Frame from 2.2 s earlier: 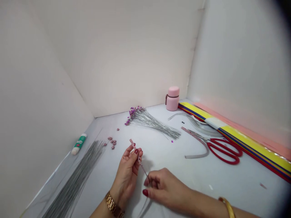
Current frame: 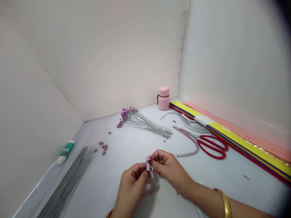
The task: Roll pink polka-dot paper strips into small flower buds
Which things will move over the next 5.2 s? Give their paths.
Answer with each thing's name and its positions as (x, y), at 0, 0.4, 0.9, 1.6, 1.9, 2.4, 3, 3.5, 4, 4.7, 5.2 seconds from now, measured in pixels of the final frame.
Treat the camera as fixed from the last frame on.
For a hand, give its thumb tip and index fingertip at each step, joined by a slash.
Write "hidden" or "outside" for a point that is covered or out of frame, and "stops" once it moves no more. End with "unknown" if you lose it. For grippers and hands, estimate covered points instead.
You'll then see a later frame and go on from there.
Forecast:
pink polka-dot paper strip: (153, 180) (148, 174) (146, 166) (142, 168) (147, 171) (155, 163) (153, 159) (149, 156) (150, 154) stops
left hand: (152, 169)/(154, 169) (143, 162)/(144, 167) (138, 157)/(138, 163) (141, 161)/(141, 165) (146, 166)/(148, 173) (155, 176)/(157, 186) (151, 171)/(153, 181) (148, 171)/(150, 175) (150, 171)/(153, 179) (151, 171)/(153, 171) (150, 174)/(154, 176)
right hand: (150, 161)/(151, 164) (151, 165)/(145, 164) (153, 160)/(151, 164) (145, 174)/(149, 179) (146, 167)/(147, 165) (158, 145)/(158, 150) (151, 155)/(152, 165) (149, 164)/(154, 170) (149, 161)/(154, 168) (150, 161)/(154, 168) (149, 163)/(153, 170)

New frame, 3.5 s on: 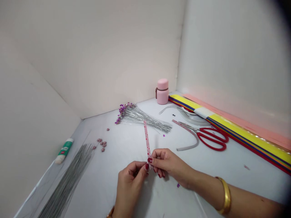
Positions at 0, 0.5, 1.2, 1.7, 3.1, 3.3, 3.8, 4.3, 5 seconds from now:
pink polka-dot paper strip: (149, 151) (149, 149) (151, 150) (150, 149) (148, 151) (149, 149) (148, 154) (147, 154) (143, 158)
left hand: (148, 166)/(150, 170) (150, 166)/(153, 174) (150, 166)/(153, 166) (150, 169)/(154, 171) (153, 166)/(154, 171) (153, 166)/(156, 172) (156, 169)/(157, 172) (154, 168)/(155, 172) (151, 164)/(148, 169)
right hand: (149, 159)/(154, 166) (148, 157)/(153, 163) (149, 156)/(154, 163) (148, 159)/(153, 166) (149, 157)/(153, 164) (149, 157)/(154, 164) (148, 156)/(153, 163) (148, 157)/(152, 163) (152, 162)/(145, 164)

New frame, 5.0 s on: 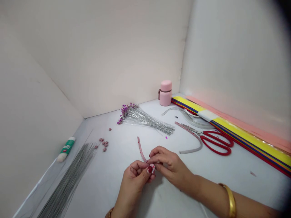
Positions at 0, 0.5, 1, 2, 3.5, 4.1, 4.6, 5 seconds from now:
pink polka-dot paper strip: (145, 159) (147, 157) (146, 159) (148, 165) (151, 166) (149, 164) stops
left hand: (153, 166)/(150, 171) (147, 165)/(143, 164) (149, 167)/(153, 162) (143, 160)/(144, 161) (149, 163)/(150, 168) (147, 168)/(151, 167) (145, 170)/(151, 163) (148, 167)/(148, 161)
right hand: (155, 164)/(147, 165) (150, 165)/(147, 168) (151, 165)/(152, 172) (153, 166)/(155, 171) (151, 169)/(152, 172) (149, 165)/(151, 172) (151, 163)/(148, 168) (150, 163)/(148, 169)

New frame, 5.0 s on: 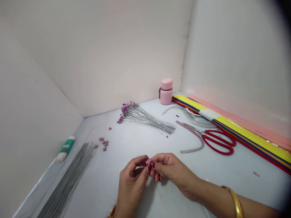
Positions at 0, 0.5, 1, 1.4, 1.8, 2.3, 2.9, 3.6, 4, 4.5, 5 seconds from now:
pink polka-dot paper strip: (149, 162) (149, 161) (153, 169) (154, 172) (149, 165) (148, 164) (155, 173) (150, 173) (151, 171) (153, 173) (156, 175)
left hand: (149, 167)/(149, 160) (148, 165)/(152, 164) (147, 170)/(151, 162) (147, 164)/(150, 163) (145, 162)/(147, 162) (146, 161)/(145, 162) (147, 169)/(151, 166) (146, 165)/(147, 164) (146, 164)/(150, 163) (147, 165)/(148, 164) (146, 167)/(149, 165)

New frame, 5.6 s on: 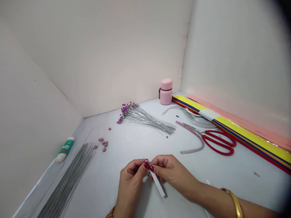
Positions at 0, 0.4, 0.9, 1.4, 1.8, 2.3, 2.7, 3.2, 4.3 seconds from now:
pink polka-dot paper strip: (155, 177) (154, 177) (152, 175) (153, 173) (154, 174) (153, 171) (151, 171) (151, 171) (150, 165)
right hand: (149, 166)/(151, 173) (149, 166)/(150, 174) (150, 161)/(147, 168) (149, 165)/(150, 173) (151, 163)/(150, 170) (150, 163)/(149, 169) (149, 166)/(151, 172) (151, 165)/(151, 171) (149, 166)/(151, 170)

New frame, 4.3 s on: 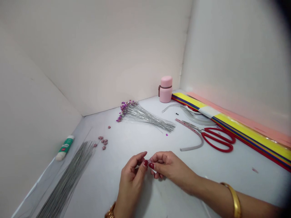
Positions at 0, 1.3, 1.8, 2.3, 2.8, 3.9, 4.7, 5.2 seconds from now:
left hand: (146, 162)/(149, 158) (146, 161)/(146, 160) (146, 162)/(146, 161) (149, 165)/(148, 163) (148, 162)/(149, 166) (151, 168)/(154, 163) (150, 164)/(153, 169) (150, 163)/(150, 162)

